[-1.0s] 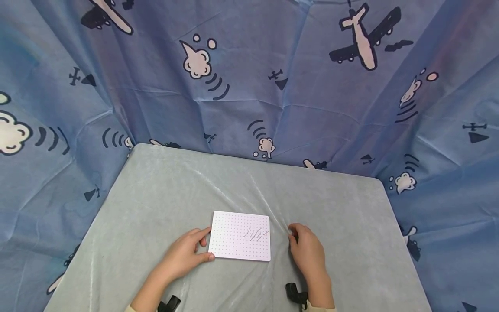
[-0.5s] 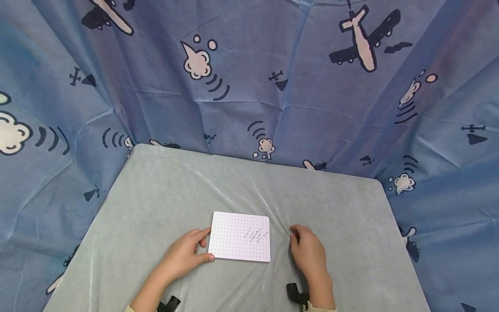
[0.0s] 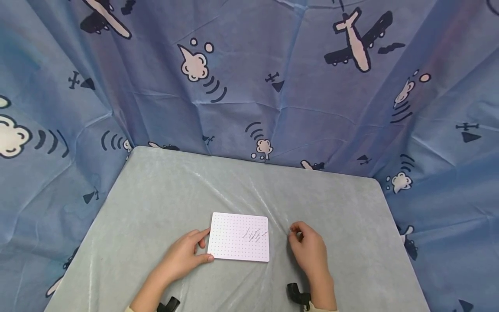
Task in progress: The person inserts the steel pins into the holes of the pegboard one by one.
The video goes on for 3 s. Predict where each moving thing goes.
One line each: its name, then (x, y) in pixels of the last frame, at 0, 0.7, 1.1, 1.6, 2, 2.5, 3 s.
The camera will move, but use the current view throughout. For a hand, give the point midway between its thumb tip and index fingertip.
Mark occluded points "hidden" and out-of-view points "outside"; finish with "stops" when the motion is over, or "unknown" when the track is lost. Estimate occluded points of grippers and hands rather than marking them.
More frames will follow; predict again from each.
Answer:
thin steel pin: hidden (279, 228) (270, 230) (266, 233) stops
right hand: (299, 231) (286, 229) (279, 233) (275, 235) stops

